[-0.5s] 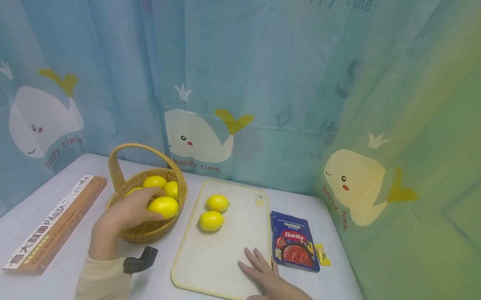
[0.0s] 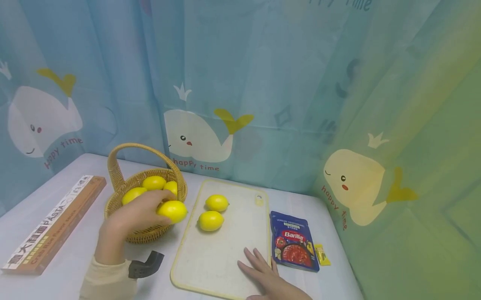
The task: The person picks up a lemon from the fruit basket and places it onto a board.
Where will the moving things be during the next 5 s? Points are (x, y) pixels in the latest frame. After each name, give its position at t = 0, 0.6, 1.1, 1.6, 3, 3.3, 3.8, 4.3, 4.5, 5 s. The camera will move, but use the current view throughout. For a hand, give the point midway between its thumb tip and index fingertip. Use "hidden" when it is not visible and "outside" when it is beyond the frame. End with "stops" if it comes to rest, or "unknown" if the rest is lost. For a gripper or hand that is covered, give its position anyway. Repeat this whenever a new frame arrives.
yellow lemon: (172, 212) (193, 222) (203, 232) (204, 238) (201, 241) (200, 240) (200, 237) stops
left hand: (184, 211) (204, 222) (212, 231) (213, 239) (209, 241) (208, 240) (208, 237) stops

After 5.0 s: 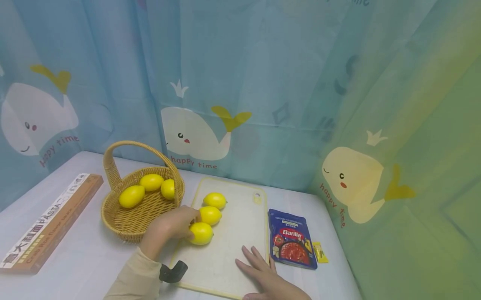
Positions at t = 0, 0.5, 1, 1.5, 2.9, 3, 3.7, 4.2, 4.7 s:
left hand: (204, 232) (205, 233) (207, 231) (207, 232) (205, 232) (205, 232) (203, 222) (179, 208) (174, 187)

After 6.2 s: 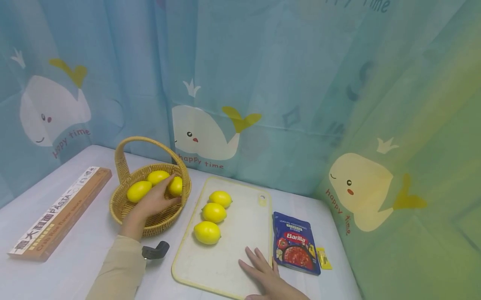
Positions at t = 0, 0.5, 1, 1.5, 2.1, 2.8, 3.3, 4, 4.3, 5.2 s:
yellow lemon: (176, 186) (174, 188) (174, 189) (173, 190) (173, 191) (172, 195) (171, 197) (168, 200) stops
left hand: (187, 186) (187, 187) (187, 189) (186, 188) (186, 190) (186, 194) (186, 194) (182, 198) stops

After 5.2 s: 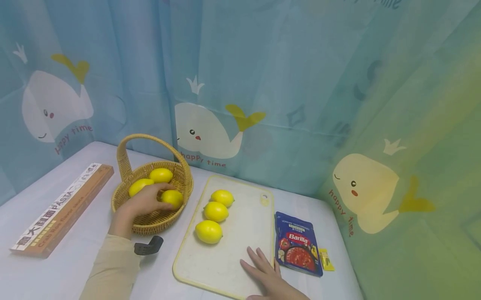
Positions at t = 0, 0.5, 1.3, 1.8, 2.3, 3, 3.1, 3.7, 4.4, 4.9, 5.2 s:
yellow lemon: (171, 199) (171, 199) (169, 201) (169, 201) (177, 208) (200, 219) (203, 219) (223, 224) (237, 230) (237, 237) (238, 238)
left hand: (184, 197) (184, 198) (182, 198) (181, 199) (187, 207) (204, 221) (208, 222) (227, 227) (244, 229) (244, 235) (244, 236)

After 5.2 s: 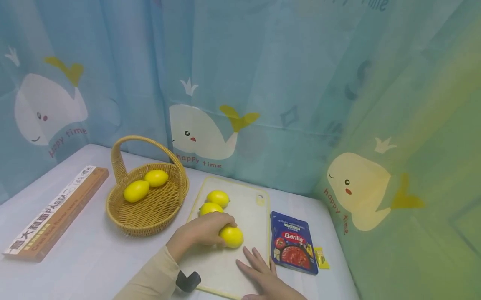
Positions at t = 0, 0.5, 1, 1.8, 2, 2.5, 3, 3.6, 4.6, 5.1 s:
yellow lemon: (202, 234) (202, 234) (202, 234) (188, 244) (187, 251) (191, 240) (204, 229) (199, 226) stops
yellow lemon: (231, 237) (229, 236) (230, 236) (221, 256) (221, 256) (221, 256) (221, 256) (229, 247) (233, 235) (233, 233)
left hand: (240, 236) (240, 234) (239, 233) (211, 233) (204, 244) (205, 238) (219, 234) (234, 247) (240, 234) (240, 231)

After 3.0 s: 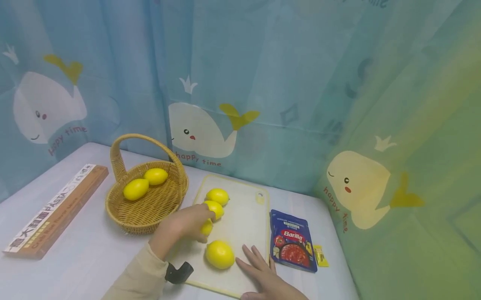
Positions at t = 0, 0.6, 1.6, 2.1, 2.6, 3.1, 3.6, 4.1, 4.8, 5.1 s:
yellow lemon: (219, 254) (228, 246) (232, 233) stops
left hand: (219, 233) (234, 245) (240, 232) (240, 229) (230, 214) (186, 186) (161, 171) (159, 176) (159, 182) (159, 184)

